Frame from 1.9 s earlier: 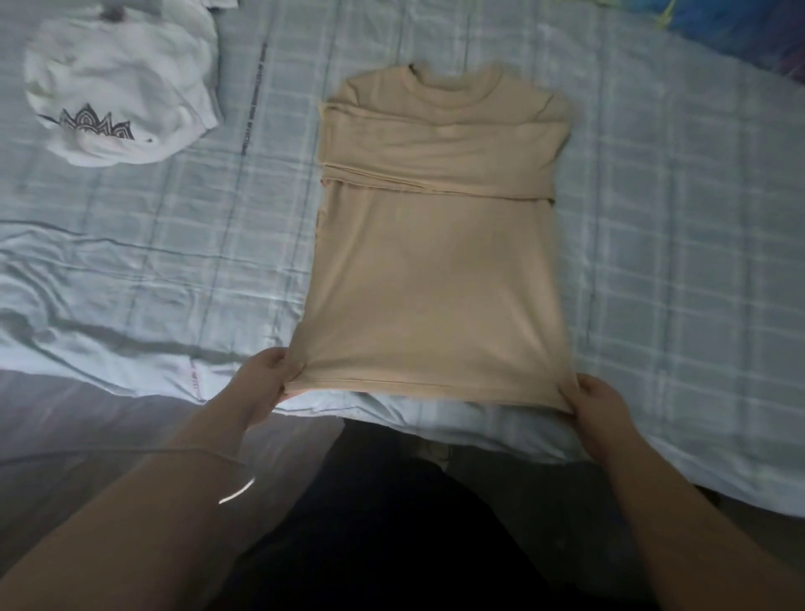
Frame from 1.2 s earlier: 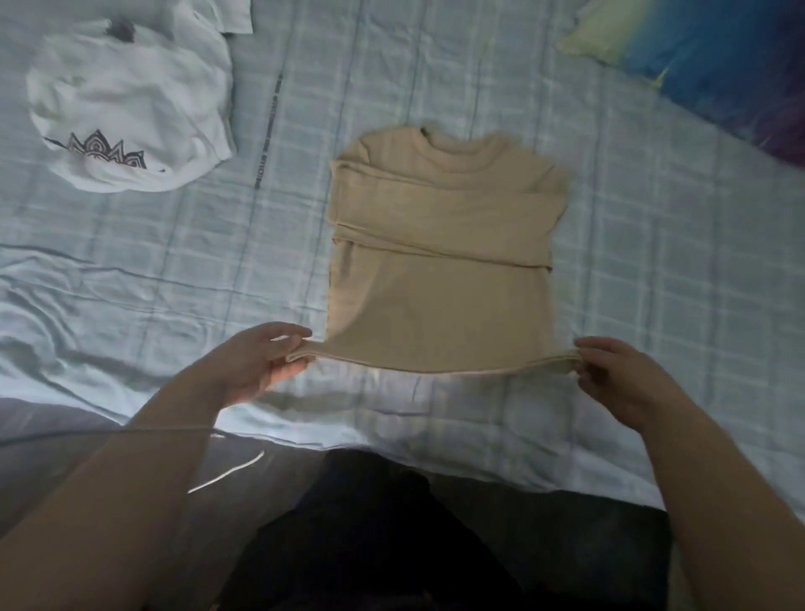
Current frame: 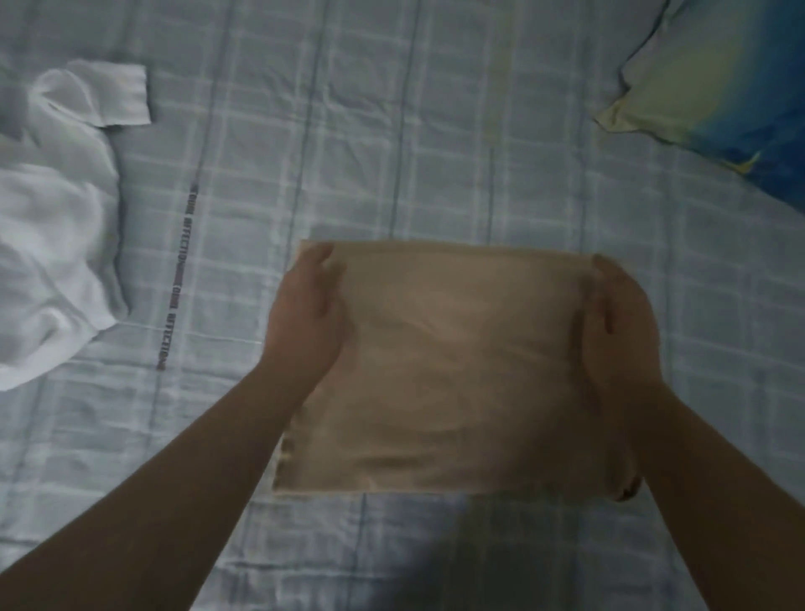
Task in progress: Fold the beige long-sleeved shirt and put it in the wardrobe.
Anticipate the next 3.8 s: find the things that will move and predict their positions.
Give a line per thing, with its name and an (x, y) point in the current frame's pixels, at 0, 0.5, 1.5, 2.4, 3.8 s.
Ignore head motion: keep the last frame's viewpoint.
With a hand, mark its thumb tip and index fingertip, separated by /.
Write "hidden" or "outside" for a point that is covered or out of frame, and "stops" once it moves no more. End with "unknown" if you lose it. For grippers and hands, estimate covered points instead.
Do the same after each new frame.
beige long-sleeved shirt: (455, 370) (462, 365) (480, 373) (454, 369) (364, 364)
left hand: (334, 277)/(335, 243) (431, 312)/(429, 266) (505, 410)/(506, 379) (592, 323)/(588, 289) (338, 433)/(345, 380)
right hand: (595, 296)/(597, 263) (543, 305)/(556, 265) (637, 457)/(644, 422) (565, 467)/(589, 430) (396, 438)/(411, 387)

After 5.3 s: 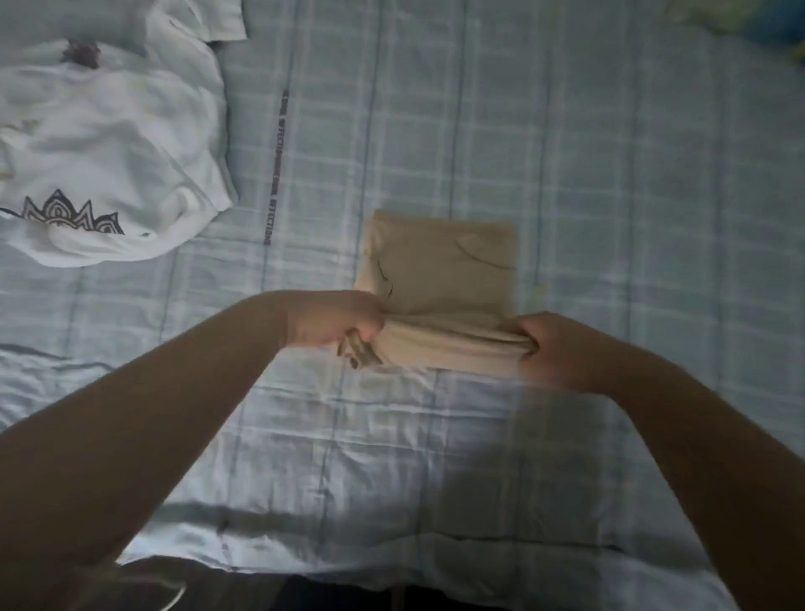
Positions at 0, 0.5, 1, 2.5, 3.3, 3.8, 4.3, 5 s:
beige long-sleeved shirt: (440, 300) (443, 254) (449, 249) (559, 153) hidden hidden hidden hidden
left hand: (379, 340)/(392, 343) (392, 237)/(361, 221) (428, 231)/(428, 187) (332, 118)/(355, 144) unknown
right hand: (515, 364)/(488, 349) (529, 204)/(529, 236) (474, 245)/(480, 204) (717, 67)/(656, 97) unknown

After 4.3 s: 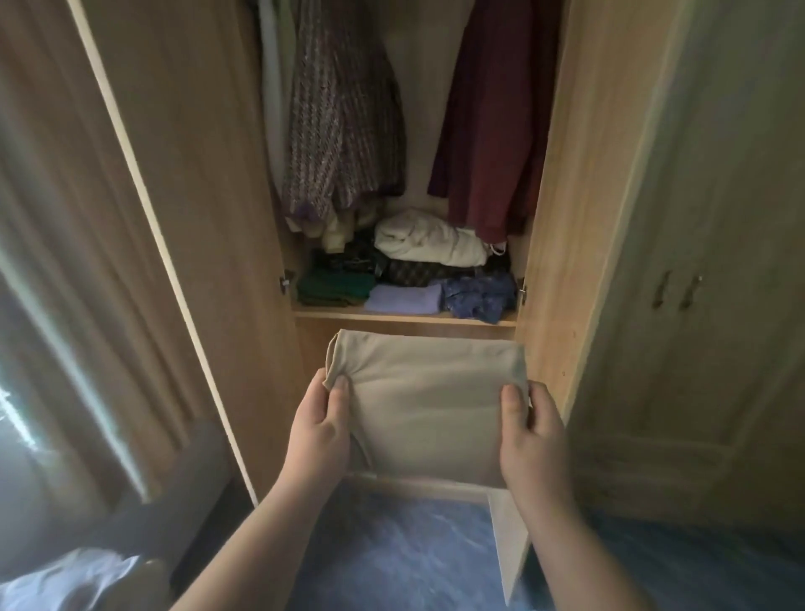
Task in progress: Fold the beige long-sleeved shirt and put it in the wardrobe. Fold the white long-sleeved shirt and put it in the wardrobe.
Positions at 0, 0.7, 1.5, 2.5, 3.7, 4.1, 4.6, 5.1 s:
beige long-sleeved shirt: (425, 407) (393, 284) (401, 289) (396, 276) hidden hidden hidden hidden
left hand: (343, 375)/(357, 384) (358, 271)/(361, 280) (378, 281)/(374, 289) (408, 293)/(413, 283) outside outside outside outside
right hand: (510, 384)/(505, 384) (424, 277)/(426, 278) (425, 286)/(436, 294) (422, 292)/(431, 280) unknown

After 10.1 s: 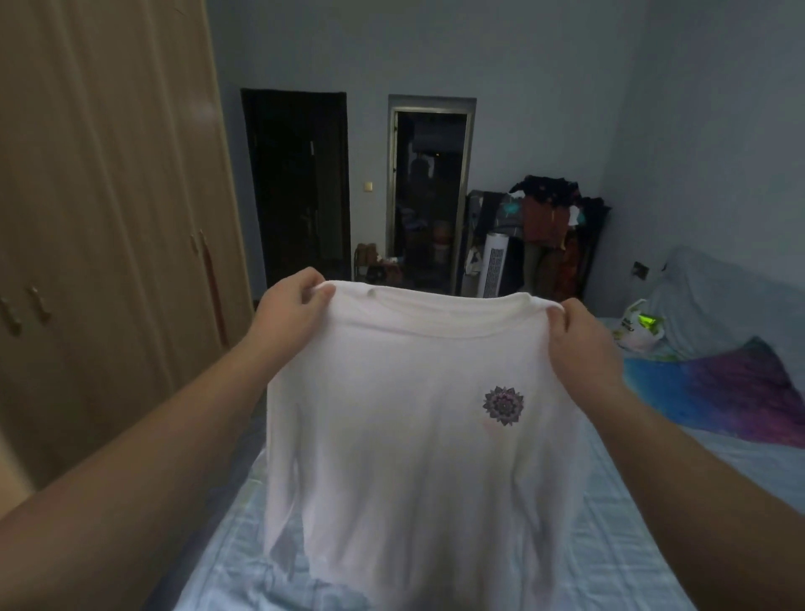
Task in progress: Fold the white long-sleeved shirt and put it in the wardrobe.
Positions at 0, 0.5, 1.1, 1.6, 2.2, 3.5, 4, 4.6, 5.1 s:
white long-sleeved shirt: (421, 441) (457, 462) (474, 472) (451, 489) (454, 496) (454, 502) (452, 504) (447, 495) (433, 506)
left hand: (329, 284)/(330, 292) (355, 328)/(360, 341) (411, 372)/(409, 377) (411, 429)/(408, 431) (435, 446)/(427, 434) (404, 580)/(384, 575) (383, 590)/(374, 592) (370, 550)/(368, 544) (326, 597)/(317, 605)
right hand: (558, 307)/(555, 328) (588, 338)/(591, 345) (516, 375)/(519, 380) (484, 432)/(487, 434) (471, 447)/(476, 438) (546, 583)/(554, 584) (555, 590)/(561, 595) (451, 549)/(450, 527) (355, 567)/(346, 545)

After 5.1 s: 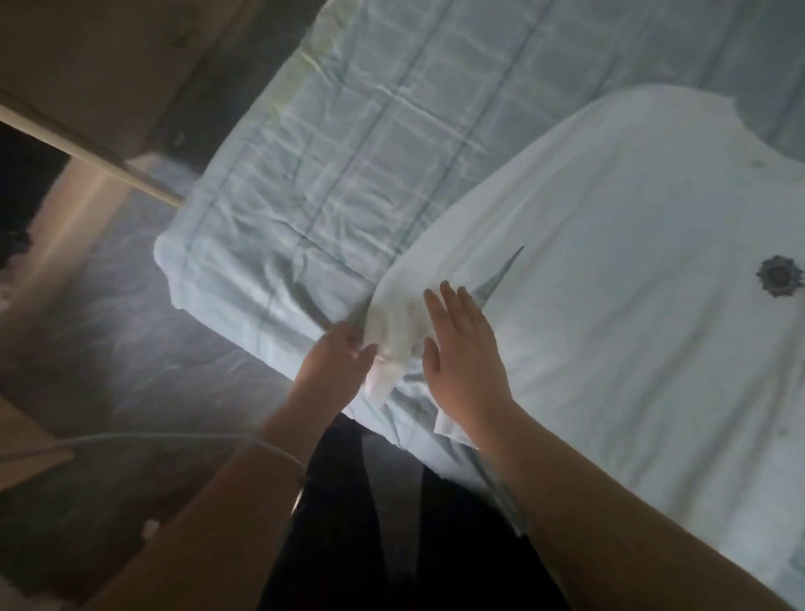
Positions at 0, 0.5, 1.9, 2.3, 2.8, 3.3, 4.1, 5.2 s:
white long-sleeved shirt: (629, 315) (606, 286) (502, 178) (623, 224) (707, 302) (702, 300) (705, 331) outside
left hand: (373, 345)/(361, 339) (335, 247)/(324, 233) (228, 155)/(232, 153) (349, 157)/(376, 142) (715, 218)/(712, 181) (774, 276)/(779, 240) (755, 449)/(760, 429) outside
right hand: (432, 339)/(433, 293) (366, 270)/(383, 226) (299, 180)/(297, 148) (450, 148)/(437, 151) outside/(785, 221) outside (781, 545)/(788, 516) outside

